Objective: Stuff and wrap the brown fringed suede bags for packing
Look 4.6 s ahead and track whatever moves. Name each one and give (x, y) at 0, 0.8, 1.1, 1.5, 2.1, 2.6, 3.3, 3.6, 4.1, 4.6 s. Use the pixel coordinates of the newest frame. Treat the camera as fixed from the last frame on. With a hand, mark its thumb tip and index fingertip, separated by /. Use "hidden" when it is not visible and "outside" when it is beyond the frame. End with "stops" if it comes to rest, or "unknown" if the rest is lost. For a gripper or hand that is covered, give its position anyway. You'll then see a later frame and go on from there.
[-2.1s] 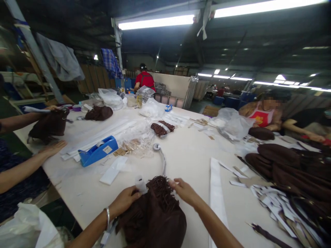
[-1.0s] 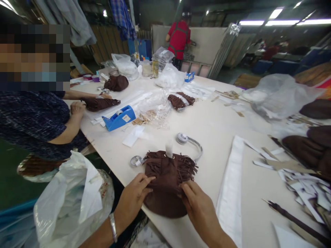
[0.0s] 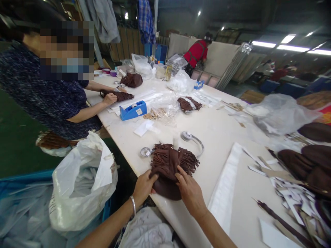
left hand: (157, 174)/(156, 176) (157, 185)/(156, 181) (167, 190)/(168, 183) (167, 184)/(164, 185) (161, 185)/(165, 189) (167, 187)/(167, 192) (155, 175)/(159, 172) (155, 176)/(161, 169) (153, 180)/(157, 177) (153, 178)/(158, 172)
right hand: (181, 182)/(175, 175) (182, 184)/(177, 179) (184, 177)/(184, 170) (180, 182)/(177, 177) (174, 200)/(165, 184) (167, 172)/(160, 163) (168, 163)/(165, 159) (168, 163)/(166, 160) stops

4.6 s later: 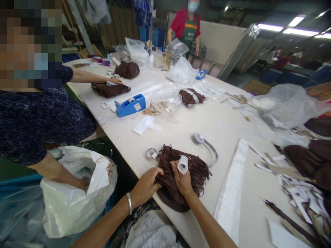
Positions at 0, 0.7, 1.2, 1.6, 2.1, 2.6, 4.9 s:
brown fringed suede bag: (179, 178) (180, 179) (182, 178) (182, 178) (180, 176) (181, 178) (195, 183)
left hand: (157, 184)/(162, 177) (152, 187)/(156, 185) (148, 188)/(156, 188) (176, 151)/(177, 150) (175, 150)/(170, 152) (174, 151)/(175, 149) (199, 170)/(199, 173)
right hand: (174, 166)/(171, 164) (169, 171)/(167, 171) (166, 190)/(171, 172) (165, 191)/(173, 170) (167, 189)/(175, 169) (170, 189)/(178, 170) (215, 185)/(208, 181)

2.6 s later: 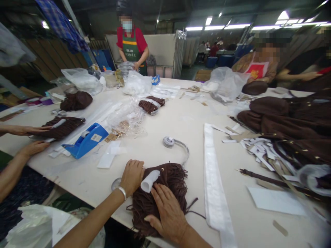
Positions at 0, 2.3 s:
brown fringed suede bag: (159, 197) (167, 200)
left hand: (145, 170)/(145, 167) (168, 181)/(170, 185)
right hand: (149, 219)/(152, 190) (187, 189)/(181, 188)

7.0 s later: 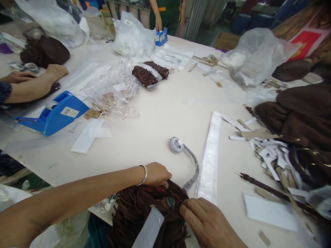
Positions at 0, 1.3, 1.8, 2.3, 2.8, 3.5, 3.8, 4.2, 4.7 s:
brown fringed suede bag: (149, 217) (153, 211) (151, 225) (160, 219) (159, 220) (165, 208) (167, 216) (161, 229) (158, 217)
left hand: (167, 187)/(167, 182) (141, 176)/(139, 171) outside/(155, 234) (138, 247)/(165, 238) outside/(192, 245) outside outside/(187, 247) outside/(134, 243) (122, 220)/(135, 215)
right hand: (191, 215)/(180, 212) (183, 187)/(181, 175) outside/(163, 245) outside (187, 182)/(190, 178) (184, 170)/(186, 164) (192, 188)/(190, 179) outside/(171, 233) (181, 241)/(167, 227)

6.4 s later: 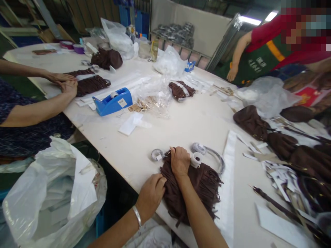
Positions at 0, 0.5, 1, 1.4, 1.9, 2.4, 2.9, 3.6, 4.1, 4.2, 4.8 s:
brown fringed suede bag: (190, 189) (187, 184) (191, 187) (193, 186) (205, 194) (199, 192) (199, 192) (200, 194) (194, 188) (195, 187) (193, 185)
left hand: (163, 185)/(168, 180) (159, 185)/(160, 189) (176, 205)/(185, 190) (167, 204)/(177, 199) (191, 213)/(202, 206) (205, 227)/(209, 223) (208, 221)/(212, 219) (203, 232)/(209, 227) (204, 223)/(212, 224) stops
right hand: (172, 148)/(175, 152) (174, 146)/(177, 149) (174, 147)/(176, 149) (166, 187)/(170, 172) (183, 232)/(194, 205) (216, 229)/(217, 225) (213, 228)/(210, 225) (238, 194)/(233, 185) (219, 168)/(216, 170) (219, 167)/(216, 169) (215, 164)/(216, 167)

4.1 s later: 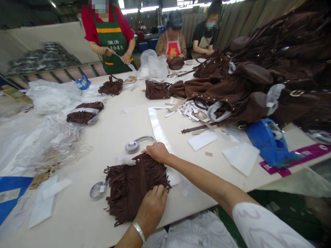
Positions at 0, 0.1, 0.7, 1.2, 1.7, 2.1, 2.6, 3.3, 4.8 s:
brown fringed suede bag: (137, 187) (138, 185) (138, 183) (135, 185) (135, 186) (136, 184) (126, 179) (141, 142) (160, 154)
left hand: (161, 199)/(166, 192) (162, 200)/(166, 195) (162, 197)/(166, 193) (145, 193)/(151, 183) (150, 213)/(142, 188) (137, 210)/(144, 186) (120, 203)/(125, 186) (143, 159)/(143, 145) (162, 172)/(164, 168)
right hand: (143, 151)/(150, 151) (143, 150)/(150, 150) (143, 150)/(148, 149) (144, 168)/(143, 169) (144, 169)/(143, 169) (183, 176)/(182, 167) (180, 171)/(178, 163) (178, 173)/(171, 166) (174, 159)/(166, 153)

